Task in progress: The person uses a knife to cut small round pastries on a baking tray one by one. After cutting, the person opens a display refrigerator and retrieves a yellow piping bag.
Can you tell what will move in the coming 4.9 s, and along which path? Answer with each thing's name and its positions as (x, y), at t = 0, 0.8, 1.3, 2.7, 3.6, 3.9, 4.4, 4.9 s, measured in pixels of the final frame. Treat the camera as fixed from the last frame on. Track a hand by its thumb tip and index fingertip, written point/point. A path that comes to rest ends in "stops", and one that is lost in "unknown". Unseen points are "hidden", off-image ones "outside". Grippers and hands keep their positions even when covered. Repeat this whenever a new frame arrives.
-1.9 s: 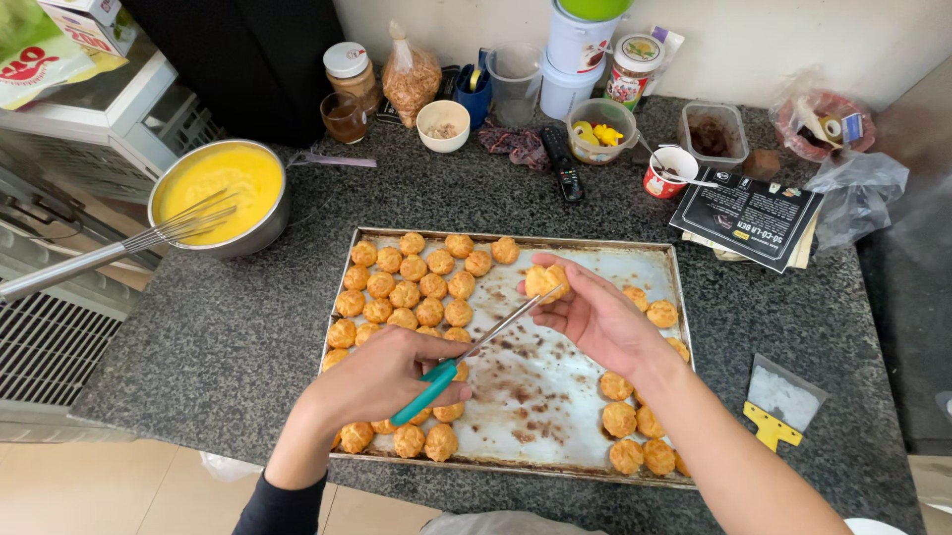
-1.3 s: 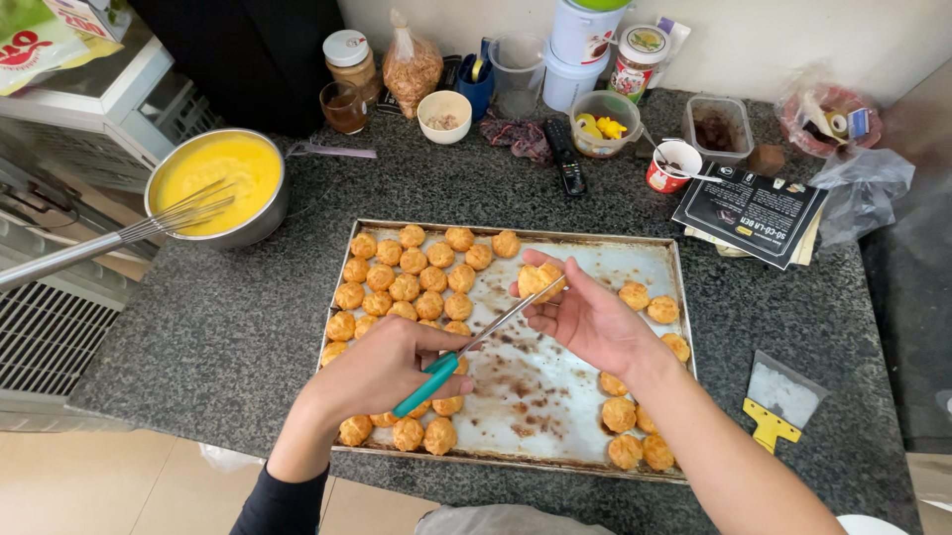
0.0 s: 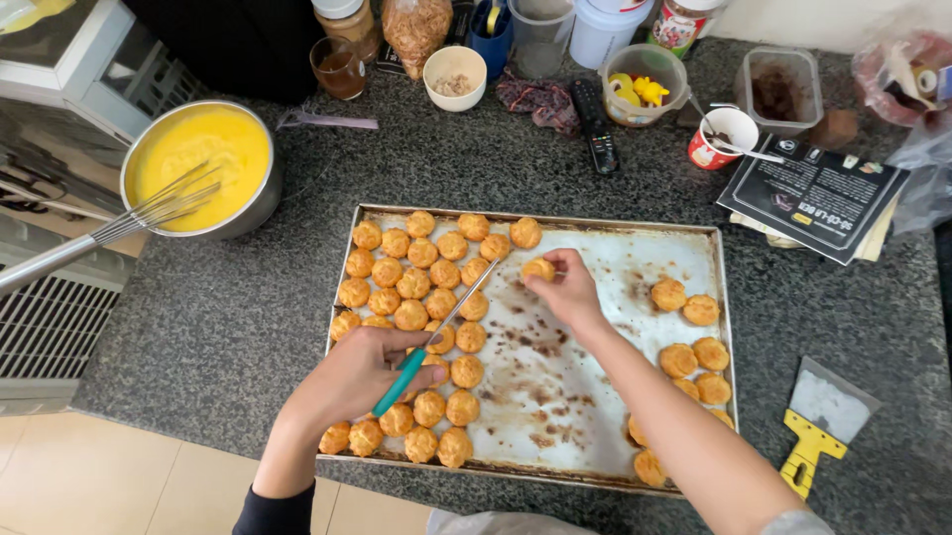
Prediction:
teal-handled scissors: (424, 349) (465, 354) (497, 400) (506, 415) (441, 370) (434, 361) (463, 340) (511, 339)
small round golden pastry: (668, 294) (657, 291) (648, 278) (600, 312) (570, 284) (524, 276) (508, 273) (508, 273)
small round golden pastry: (701, 309) (701, 309) (701, 309) (701, 309) (701, 309) (701, 309) (701, 309) (694, 275)
left hand: (445, 377)/(433, 345) (481, 384)/(472, 349) (518, 440)/(522, 392) (525, 462)/(522, 399) (464, 401)/(467, 358) (459, 388)/(455, 353) (486, 363)/(483, 333) (529, 371)/(523, 335)
right hand: (527, 277)/(544, 259) (651, 310)/(663, 272) (684, 292)/(648, 255) (638, 298)/(581, 287) (570, 291)/(566, 265) (513, 284)/(537, 269) (645, 279)/(654, 272) (684, 283)/(704, 259)

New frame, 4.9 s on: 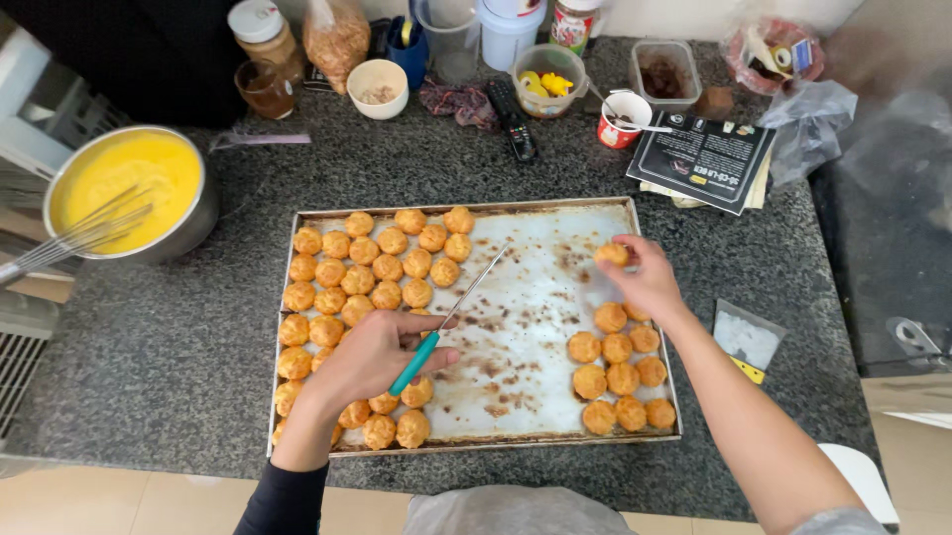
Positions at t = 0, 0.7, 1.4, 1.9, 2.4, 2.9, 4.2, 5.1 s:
teal-handled scissors: (437, 333) (428, 373) (417, 384) (410, 390) (367, 385) (357, 395) (471, 421) (393, 449)
small round golden pastry: (611, 256) (532, 260) (506, 283) (498, 287) (478, 299) (448, 311) (431, 323) (431, 323)
small round golden pastry: (585, 346) (585, 346) (585, 346) (585, 346) (585, 346) (585, 346) (564, 262) (495, 328)
left hand: (455, 359)/(451, 328) (446, 412)/(455, 361) (435, 424)/(434, 367) (429, 428)/(434, 382) (390, 414)/(395, 374) (381, 417)/(380, 383) (502, 455)/(497, 407) (416, 490)/(421, 428)
right hand: (601, 263)/(615, 239) (560, 246)/(514, 236) (528, 262)/(486, 265) (520, 265)/(478, 266) (481, 302)/(471, 278) (439, 324)/(463, 293) (582, 233)/(537, 240) (528, 280)/(483, 276)

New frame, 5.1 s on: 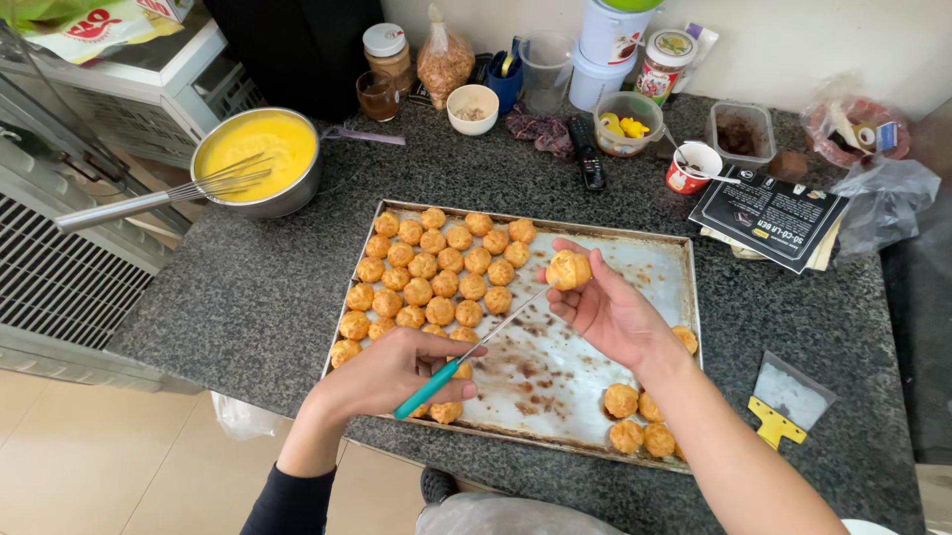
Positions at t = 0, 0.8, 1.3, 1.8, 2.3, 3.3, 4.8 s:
teal-handled scissors: (458, 361) (432, 360) (426, 360) (400, 368) (394, 378) (441, 353) (434, 356)
small round golden pastry: (568, 270) (490, 293) (484, 302) (509, 327) (457, 312) stops
small round golden pastry: (620, 400) (620, 400) (620, 400) (620, 400) (620, 400) (594, 287) (522, 302)
left hand: (474, 395)/(482, 355) (444, 394)/(452, 350) (439, 394)/(450, 360) (417, 393)/(420, 365) (410, 401)/(412, 376) (446, 387)/(468, 358) (436, 395)/(450, 352)
right hand: (600, 249)/(557, 243) (546, 266)/(509, 269) (538, 274)/(502, 276) (525, 326)/(534, 310) (530, 318)/(543, 305) (627, 283)/(591, 267) (562, 283)/(525, 276)

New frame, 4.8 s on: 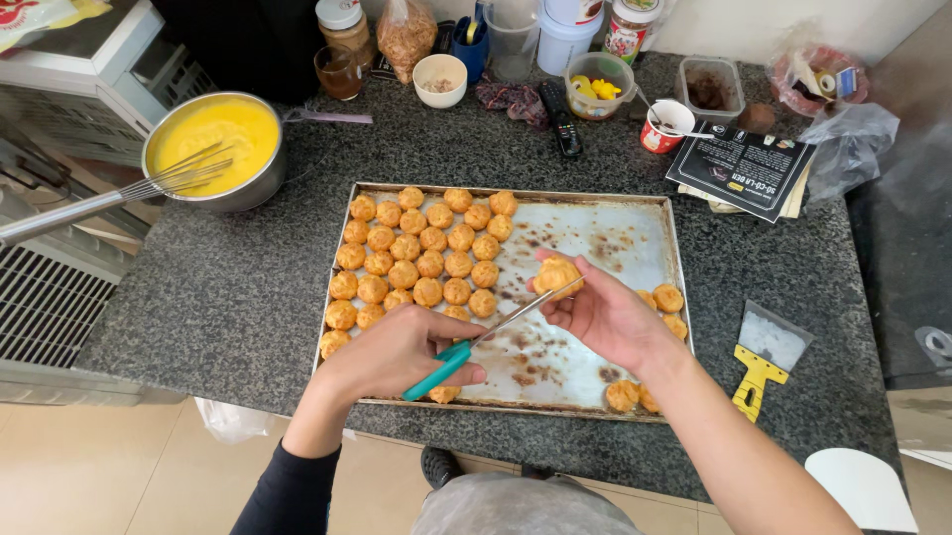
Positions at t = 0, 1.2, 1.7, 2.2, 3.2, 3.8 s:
teal-handled scissors: (470, 343) (430, 356) (484, 338) (506, 342) (486, 366) (476, 365)
small round golden pastry: (558, 278) (514, 317) (491, 325) stops
small round golden pastry: (622, 395) (622, 395) (652, 339) (649, 330) (617, 297) (600, 285)
left hand: (480, 381)/(483, 337) (447, 382)/(450, 356) (502, 362)/(501, 344) (520, 370)/(519, 347) (500, 406)/(511, 362) (491, 401)/(501, 361)
right hand: (583, 257)/(541, 254) (501, 335)/(520, 313) (631, 349)/(637, 326) (628, 349)/(629, 323) (629, 265)/(584, 248) (624, 260)/(577, 254)

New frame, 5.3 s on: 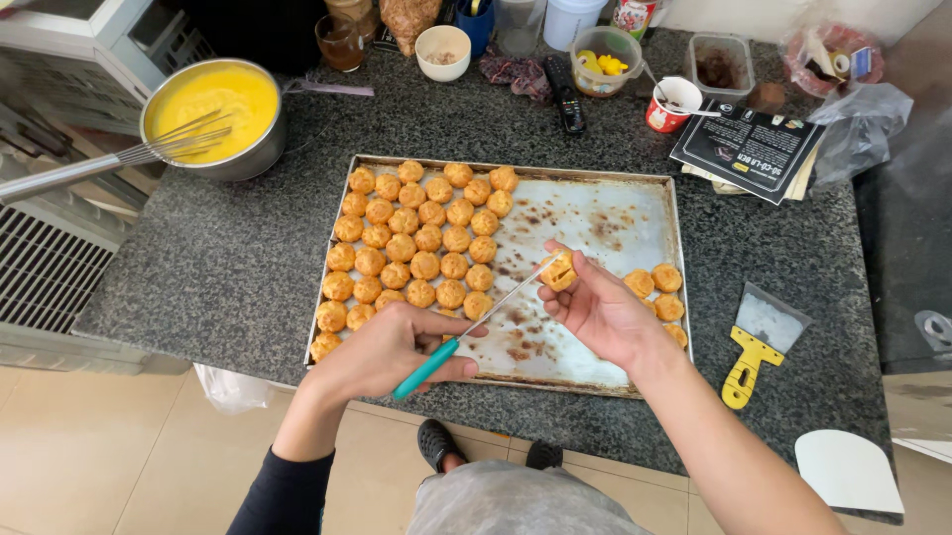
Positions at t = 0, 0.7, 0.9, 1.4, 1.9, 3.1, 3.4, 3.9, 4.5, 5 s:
teal-handled scissors: (457, 340) (429, 334) (431, 333) (505, 316) (504, 313) (515, 330) (522, 327) (519, 328) (479, 311) (478, 323)
small round golden pastry: (558, 270) (494, 306) stops
small round golden pastry: hidden (648, 291) (648, 291) (640, 299) (662, 288) (650, 256) (634, 262) (618, 265) (562, 299) (518, 331)
left hand: (476, 372)/(483, 334) (452, 355)/(449, 328) (452, 356)/(447, 331) (520, 340)/(513, 316) (521, 341)/(510, 314) (532, 365)/(533, 325) (533, 364)/(534, 321) (529, 367)/(530, 326) (500, 339)/(499, 309) (505, 345)/(494, 320)
right hand: (580, 254)/(547, 245) (482, 317)/(508, 291) (497, 321)/(519, 296) (631, 317)/(650, 292) (640, 299)/(663, 274) (664, 246)/(622, 230) (650, 247)/(606, 241) (639, 250)/(593, 246) (555, 304)/(552, 286) (540, 308)/(545, 287)

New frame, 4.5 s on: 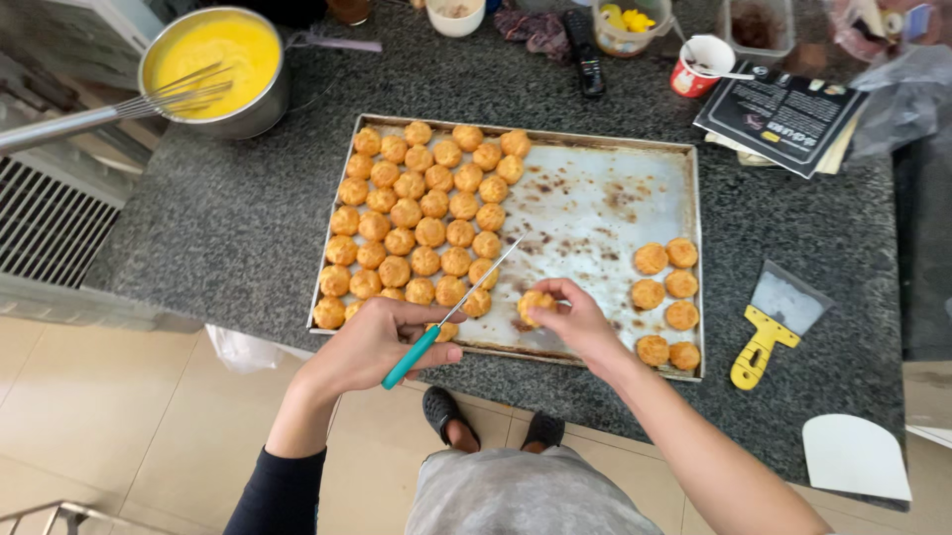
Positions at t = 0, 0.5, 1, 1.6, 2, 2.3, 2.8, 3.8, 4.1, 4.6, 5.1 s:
teal-handled scissors: (439, 325) (439, 336) (499, 319) (506, 334) (491, 336) (490, 335) (482, 333) (489, 333) (485, 336) (450, 319) (462, 323)
small round golden pastry: (535, 308) (495, 340) stops
small round golden pastry: (652, 351) (652, 351) (625, 329) (660, 270) (634, 263) (626, 264) (624, 266) (597, 275) (593, 275) (566, 280) (537, 322)
left hand: (458, 356)/(463, 322) (464, 361)/(459, 332) (514, 349)/(509, 319) (519, 375)/(532, 334) (503, 378)/(519, 338) (500, 379)/(517, 336) (494, 375)/(510, 329) (497, 376)/(507, 329) (492, 379)/(505, 334) (467, 354)/(473, 319) (477, 353)/(480, 320)
right hand: (531, 310)/(531, 289) (519, 311)/(526, 288) (620, 343)/(624, 309) (693, 255)/(635, 242) (662, 258)/(622, 232) (652, 258)/(613, 235) (654, 253)/(613, 230) (627, 254)/(584, 239) (621, 256)/(578, 238) (565, 282)/(557, 259) (545, 326)/(555, 297)

